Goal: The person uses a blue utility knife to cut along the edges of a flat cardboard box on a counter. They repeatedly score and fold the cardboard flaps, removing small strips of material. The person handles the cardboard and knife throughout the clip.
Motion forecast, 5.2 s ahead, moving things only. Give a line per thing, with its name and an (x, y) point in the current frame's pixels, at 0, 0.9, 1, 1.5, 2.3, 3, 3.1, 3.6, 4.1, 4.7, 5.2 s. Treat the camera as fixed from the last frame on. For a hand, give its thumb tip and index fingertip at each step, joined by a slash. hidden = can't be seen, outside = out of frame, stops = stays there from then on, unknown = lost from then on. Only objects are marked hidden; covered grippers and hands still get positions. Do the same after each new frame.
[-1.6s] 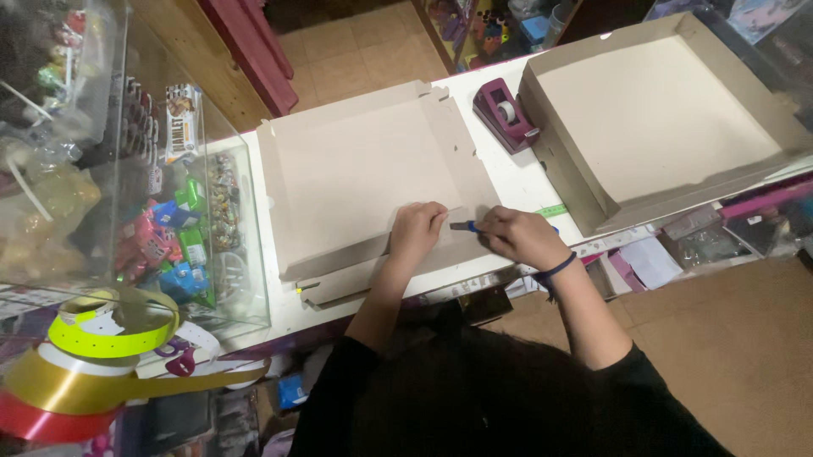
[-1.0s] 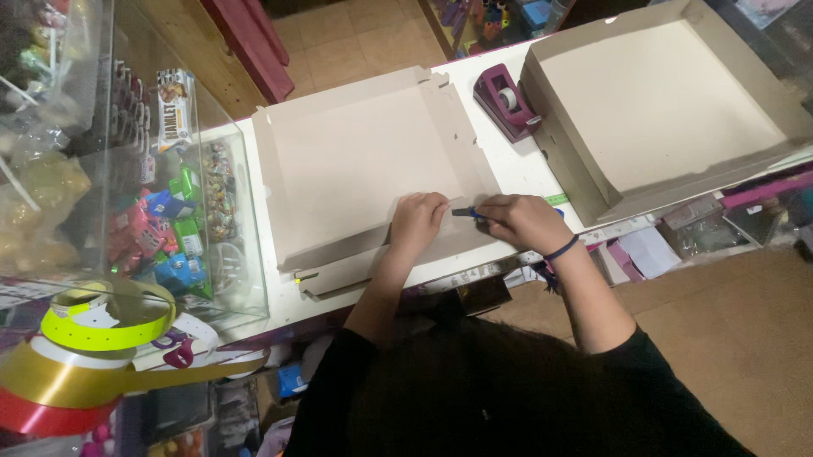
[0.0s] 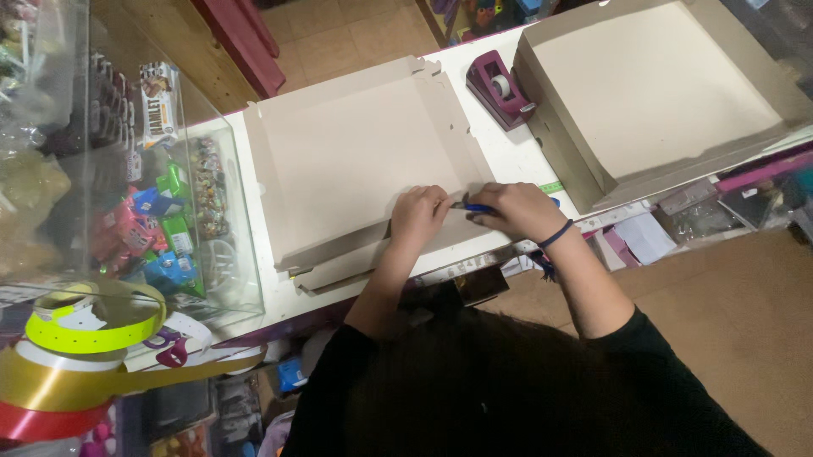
blue utility knife: (503, 213) (499, 231) (501, 234) (499, 232) (501, 230) (505, 227) (505, 226) (505, 230) (533, 210) (529, 192) (532, 199)
right hand: (479, 221)/(473, 205) (481, 225)/(471, 212) (484, 225)/(471, 213) (480, 224)/(469, 212) (484, 224)/(473, 218) (488, 223)/(476, 214) (487, 224)/(475, 213) (479, 225)/(470, 217) (515, 203)/(503, 191) (500, 208)/(496, 208) (482, 213)/(479, 210)

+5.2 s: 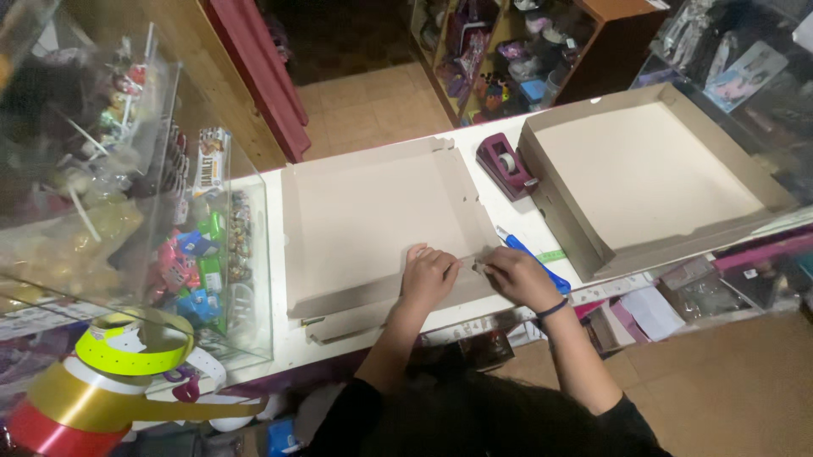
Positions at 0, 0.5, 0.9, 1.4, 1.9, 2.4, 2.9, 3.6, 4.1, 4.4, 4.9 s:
partly folded cardboard box tray: (379, 228) (376, 227) (378, 226) (389, 227) (396, 218) (365, 243) (369, 237) (367, 228) stops
left hand: (458, 265)/(454, 264) (459, 264)/(456, 266) (458, 268)/(457, 266) (368, 300)/(369, 288) (407, 324)/(393, 327) (469, 300)/(468, 295) (448, 301)/(446, 300) (443, 273)/(441, 277) (435, 266)/(435, 271) stops
right hand: (486, 272)/(483, 269) (469, 267)/(478, 273) (470, 267)/(479, 265) (477, 266)/(479, 267) (482, 245)/(472, 234) (472, 280)/(457, 276) (473, 286)/(469, 286) (480, 278)/(473, 257) (492, 268)/(485, 260) (515, 262)/(516, 239) (507, 257)/(500, 243)

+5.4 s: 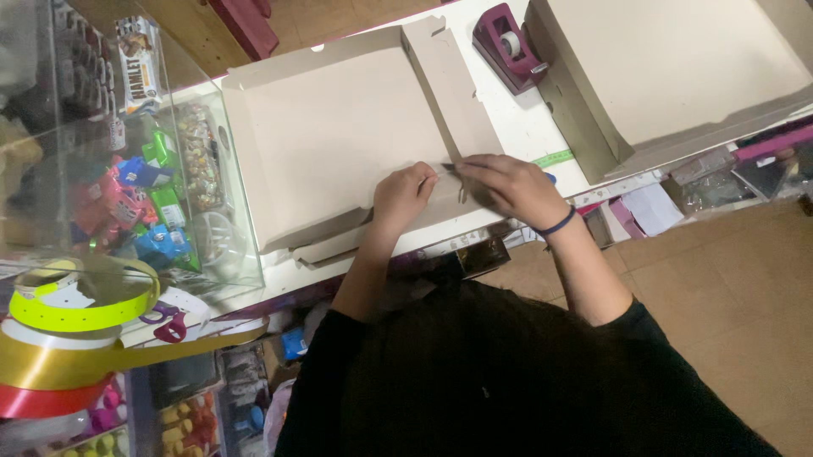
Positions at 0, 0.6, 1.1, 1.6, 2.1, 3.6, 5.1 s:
blue utility knife: (500, 175) (501, 179) (500, 181) (503, 184) (504, 186) (500, 202) (495, 216)
right hand: (485, 181)/(459, 173) (482, 197)/(459, 190) (476, 199)/(454, 190) (476, 208)/(460, 193) (477, 209)/(463, 193) (484, 204)/(464, 188) (480, 214)/(464, 191)

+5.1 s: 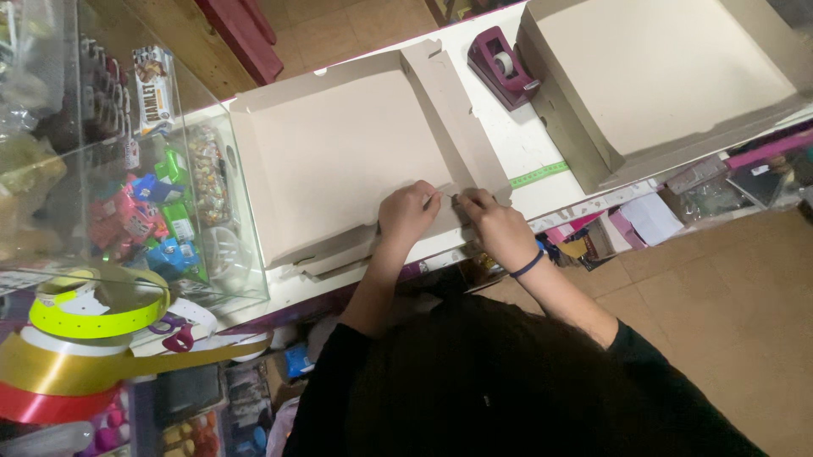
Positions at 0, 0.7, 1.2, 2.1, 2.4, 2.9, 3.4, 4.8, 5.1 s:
blue utility knife: (492, 225) (534, 178) (537, 175) (537, 175) (537, 175) (537, 175) (537, 175) (546, 175) (516, 191)
partly folded cardboard box tray: (347, 157) (349, 156) (346, 162) (343, 160) (352, 160) (367, 151) (373, 136) stops
left hand: (437, 196)/(432, 196) (441, 198)/(436, 196) (440, 199)/(438, 196) (436, 203)/(433, 195) (416, 214)/(406, 200) (389, 252)/(378, 255) (446, 241)/(445, 225) (447, 190)/(453, 187) (447, 186)/(453, 184)
right hand: (477, 223)/(461, 202) (512, 171)/(503, 158) (471, 207)/(470, 212) (448, 208)/(449, 187) (450, 205)/(456, 206) (488, 148)/(475, 139) (443, 214)/(441, 217) (525, 168)/(513, 152) (494, 204)/(475, 197)

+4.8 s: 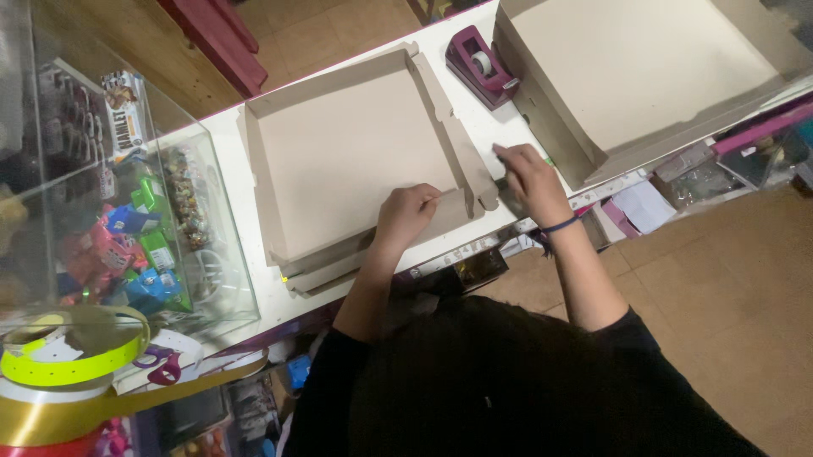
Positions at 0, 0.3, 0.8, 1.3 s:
blue utility knife: (530, 179) (499, 200) stops
right hand: (510, 172)/(496, 156) (480, 212)/(460, 206) (471, 213)/(457, 208) (473, 213)/(455, 206)

